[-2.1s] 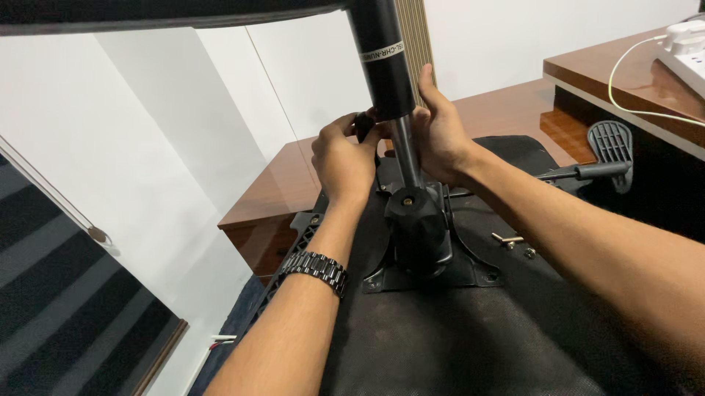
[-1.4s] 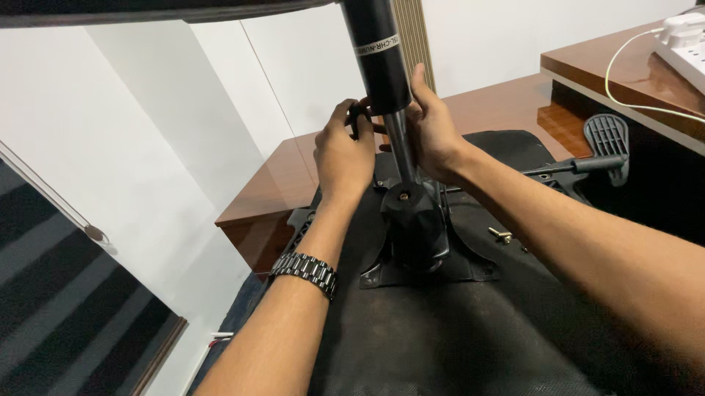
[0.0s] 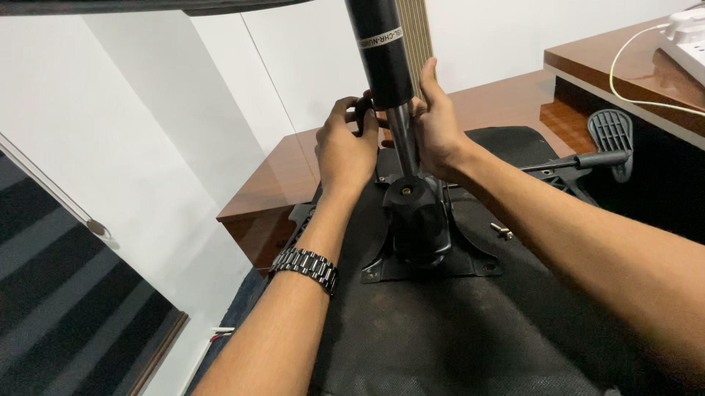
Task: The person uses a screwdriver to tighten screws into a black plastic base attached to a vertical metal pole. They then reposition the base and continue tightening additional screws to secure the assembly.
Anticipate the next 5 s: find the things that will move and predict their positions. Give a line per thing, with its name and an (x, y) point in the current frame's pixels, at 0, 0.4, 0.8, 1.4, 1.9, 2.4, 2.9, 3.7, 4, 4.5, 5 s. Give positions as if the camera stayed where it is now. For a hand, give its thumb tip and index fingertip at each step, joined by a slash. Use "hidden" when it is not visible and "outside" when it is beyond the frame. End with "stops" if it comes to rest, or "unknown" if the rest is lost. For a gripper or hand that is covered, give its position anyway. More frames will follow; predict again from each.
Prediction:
black-handled screwdriver: (362, 116) (370, 129) (362, 120) (369, 123) (365, 114) (360, 116) (362, 125) (365, 131) stops
left hand: (372, 110)/(359, 105) (382, 123)/(364, 114) (369, 117)/(354, 108) (362, 99)/(353, 91) (362, 103)/(353, 74) (359, 103)/(350, 75) (360, 113)/(349, 89) (363, 119)/(352, 96) (364, 115)/(352, 92) (365, 117)/(352, 96) (371, 118)/(351, 99)
right hand: (434, 60)/(368, 102) (432, 59)/(364, 107) (437, 64)/(375, 105) (390, 62)/(365, 96) (429, 51)/(372, 102) (430, 49)/(371, 80) (426, 57)/(371, 97) (425, 62)/(373, 96) (429, 63)/(375, 92) (426, 59)/(374, 99) (432, 43)/(387, 111)

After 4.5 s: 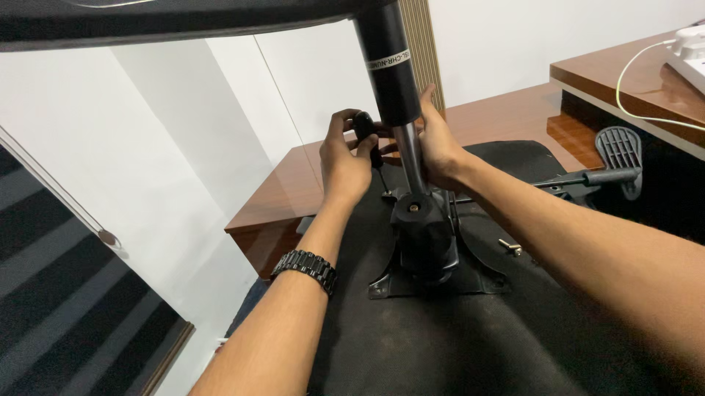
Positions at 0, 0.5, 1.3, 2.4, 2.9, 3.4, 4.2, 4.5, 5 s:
black-handled screwdriver: (372, 148) (374, 151) (380, 148) (374, 126) (374, 128) (373, 134) (366, 133) (344, 127) (349, 159)
left hand: (372, 137)/(359, 116) (378, 137)/(358, 119) (378, 132)/(367, 116) (380, 128)/(365, 108) (387, 127)/(364, 127) (393, 135)/(371, 143) (386, 127)/(372, 135) (362, 121)/(349, 119) (365, 158)/(355, 148)
right hand: (431, 82)/(380, 118) (438, 67)/(393, 130) (443, 61)/(377, 115) (440, 59)/(377, 113) (442, 68)/(376, 98) (437, 68)/(377, 109) (439, 73)/(370, 116) (421, 127)/(422, 136) (409, 187)/(409, 181)

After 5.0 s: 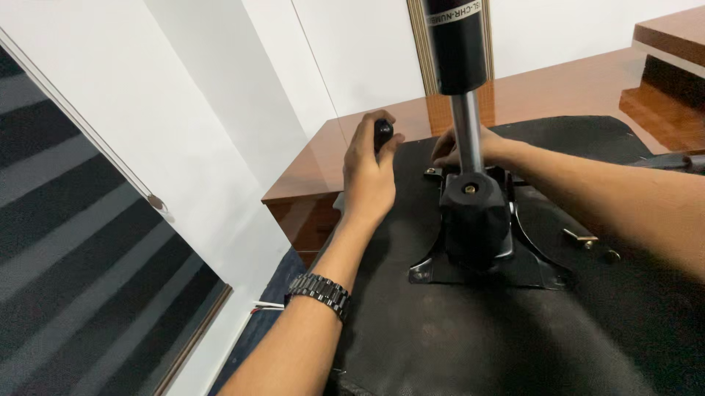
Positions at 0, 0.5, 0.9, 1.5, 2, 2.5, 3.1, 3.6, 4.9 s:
black-handled screwdriver: (382, 133) (383, 159) (382, 176) (393, 189) (396, 191) (397, 192) (399, 195) (394, 203) (385, 194)
small metal screw: (431, 172) (400, 167) (397, 158) (406, 161) (402, 160) (405, 161) hidden hidden hidden
left hand: (400, 133)/(389, 120) (387, 162)/(387, 146) (388, 179)/(388, 165) (398, 196)/(398, 179) (396, 199)/(401, 180) (396, 200)/(401, 179) (400, 205)/(404, 185) (390, 218)/(399, 191) (399, 182)/(402, 158)
right hand: (439, 166)/(438, 159) (409, 176)/(408, 167) (407, 167)/(410, 161) (417, 166)/(416, 163) (417, 166)/(412, 164) (418, 163)/(417, 160) (415, 165)/(387, 148) (425, 138)/(427, 133) (527, 142)/(515, 156)

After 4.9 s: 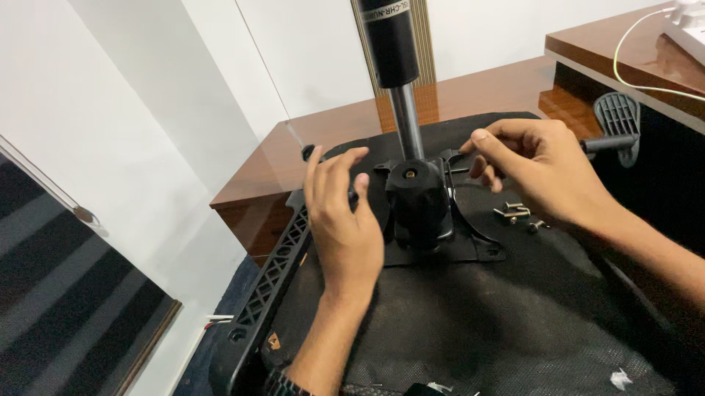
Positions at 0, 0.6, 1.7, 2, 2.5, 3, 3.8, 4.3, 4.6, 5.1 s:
black-handled screwdriver: (348, 192) (507, 176) (636, 140) (640, 153) (646, 145) (632, 157) (649, 164) (659, 162) (622, 186) (541, 152)
black chair base mechanism with pole and lever: (420, 196) (420, 196) (406, 194) (401, 185) (402, 179) (396, 178) (400, 177) (407, 176) stops
left hand: (361, 181)/(362, 157) (507, 260)/(503, 198) (413, 183)/(385, 168) (403, 179)/(379, 161) (413, 201)/(357, 189) (385, 197)/(339, 183) (390, 187)/(343, 177) (395, 192)/(351, 177) (392, 191)/(337, 165) (395, 215)/(350, 192)
right hand: (474, 139)/(466, 152) (504, 134)/(485, 165) (590, 161)/(614, 180) (582, 180)/(621, 204) (599, 157)/(614, 148) (590, 184)/(612, 182) (597, 191)/(618, 197) (603, 192)/(624, 200) (578, 214)/(605, 226) (548, 173)/(553, 151)

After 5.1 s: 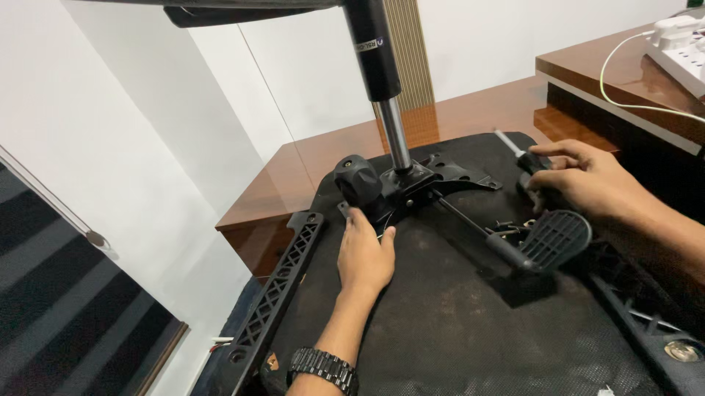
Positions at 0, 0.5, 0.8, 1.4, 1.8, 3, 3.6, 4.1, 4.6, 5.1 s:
black-handled screwdriver: (533, 164) (536, 169) (520, 181) (506, 186) (503, 177) (493, 179) (488, 181) (490, 176) (480, 172) (485, 172)
left hand: (392, 227)/(349, 206) (375, 231)/(346, 209) (374, 231)/(347, 213) (376, 228)/(347, 208) (376, 228)/(347, 209) (429, 233)/(421, 181) (443, 213)/(434, 200) (427, 220)/(428, 197) (428, 209)/(417, 187) (424, 225)/(420, 202)
right hand: (541, 183)/(545, 162) (536, 165)/(558, 155) (519, 181)/(545, 165) (509, 184)/(540, 159) (513, 183)/(519, 153) (513, 177)/(513, 152) (500, 185)/(506, 155) (501, 175)/(515, 147) (492, 166)/(499, 138) (499, 168)/(510, 132)

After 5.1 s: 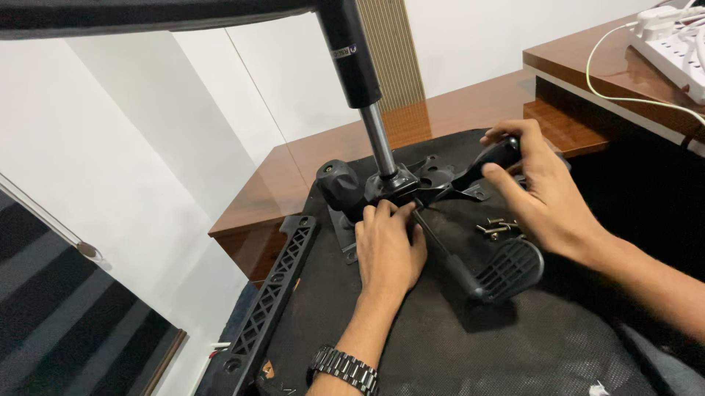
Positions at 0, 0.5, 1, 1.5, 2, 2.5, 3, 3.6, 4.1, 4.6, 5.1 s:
black-handled screwdriver: (474, 173) (525, 134) (506, 157) (498, 158) (498, 154) (496, 152) (492, 154) (490, 160) (497, 157) (493, 161) (494, 162)
left hand: (417, 227)/(412, 204) (420, 225)/(410, 200) (431, 213)/(423, 202) (427, 210)/(424, 203) (425, 214)/(402, 185) (416, 225)/(389, 182) stops
right hand: (487, 168)/(497, 132) (541, 123)/(579, 96) (523, 136)/(550, 115) (521, 144)/(527, 114) (524, 146)/(534, 116) (519, 144)/(538, 109) (511, 144)/(538, 106) (501, 148)/(522, 112) (511, 145)/(524, 114) (505, 143)/(521, 121) (506, 146)/(522, 125)

